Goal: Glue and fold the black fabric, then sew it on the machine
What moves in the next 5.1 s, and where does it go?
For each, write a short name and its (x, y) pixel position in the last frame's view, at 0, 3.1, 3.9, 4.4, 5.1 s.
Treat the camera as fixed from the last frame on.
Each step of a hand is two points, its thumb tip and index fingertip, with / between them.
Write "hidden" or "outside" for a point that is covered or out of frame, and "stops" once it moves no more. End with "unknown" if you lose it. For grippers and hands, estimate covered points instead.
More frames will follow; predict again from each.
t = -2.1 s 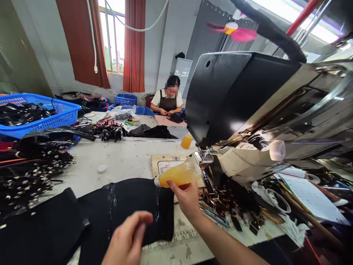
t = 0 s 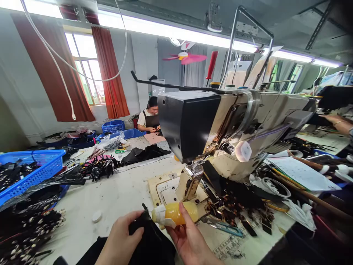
yellow glue bottle: hidden (180, 220) (197, 225) (191, 229) (215, 216)
black fabric piece: (145, 243) (169, 249) (174, 239) (176, 236) (181, 235)
white tissue wad: hidden (171, 223) (182, 227) (179, 232) (216, 222)
left hand: (142, 228)/(148, 212) (152, 242)/(152, 223) (159, 221)/(157, 210) (166, 233)/(164, 213) (163, 216)/(158, 211)

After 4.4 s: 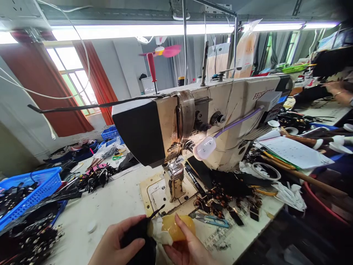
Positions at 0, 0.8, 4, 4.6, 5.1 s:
yellow glue bottle: (173, 228) (192, 215) outside outside (352, 216)
white tissue wad: (161, 233) (191, 220) (352, 239) (342, 237) outside
left hand: (142, 238)/(145, 217) (139, 221)/(138, 216) unknown
right hand: (170, 215)/(165, 228) (193, 202)/(183, 213) outside/(345, 240) outside/(332, 229) outside/(342, 225)

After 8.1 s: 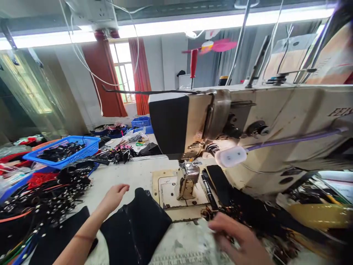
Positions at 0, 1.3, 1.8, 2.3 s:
black fabric piece: (135, 228) (141, 207) (141, 202) (142, 199)
white tissue wad: (207, 234) (145, 193) (149, 198) (158, 213)
right hand: (199, 224)/(193, 224) (149, 190)/(142, 184) (154, 199)/(148, 197) (159, 210)/(154, 209)

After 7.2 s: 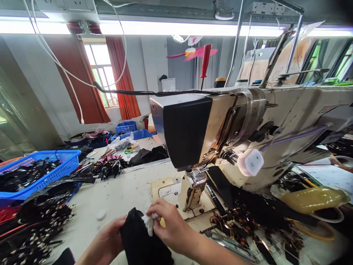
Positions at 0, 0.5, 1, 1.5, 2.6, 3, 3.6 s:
black fabric piece: (141, 241) (133, 229) (134, 226) (131, 225) (132, 229) (127, 228) (123, 229)
white tissue wad: (149, 222) (141, 234) (147, 239) (138, 224) (149, 231) (163, 231) (162, 232)
left hand: (128, 221)/(133, 217) (123, 218)/(126, 212) (120, 216)/(125, 209) (120, 222)/(121, 207) (115, 227)/(113, 215) (101, 226)/(99, 220) (102, 223)/(108, 215)
right hand: (159, 221)/(147, 217) (149, 241)/(147, 241) (151, 236)/(149, 243) (144, 229)/(138, 226) (159, 242)/(152, 233) (169, 241)/(161, 230) (168, 242)/(162, 229)

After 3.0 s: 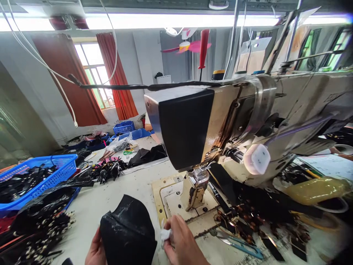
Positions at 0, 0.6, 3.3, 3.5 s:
black fabric piece: (128, 233) (124, 234) outside outside
white tissue wad: (165, 233) (165, 235) (150, 225) (147, 215)
left hand: (101, 233)/(99, 227) (101, 230)/(108, 221) unknown
right hand: (173, 243)/(164, 233) (171, 245)/(164, 233) (150, 220)/(150, 218) (147, 214)/(146, 212)

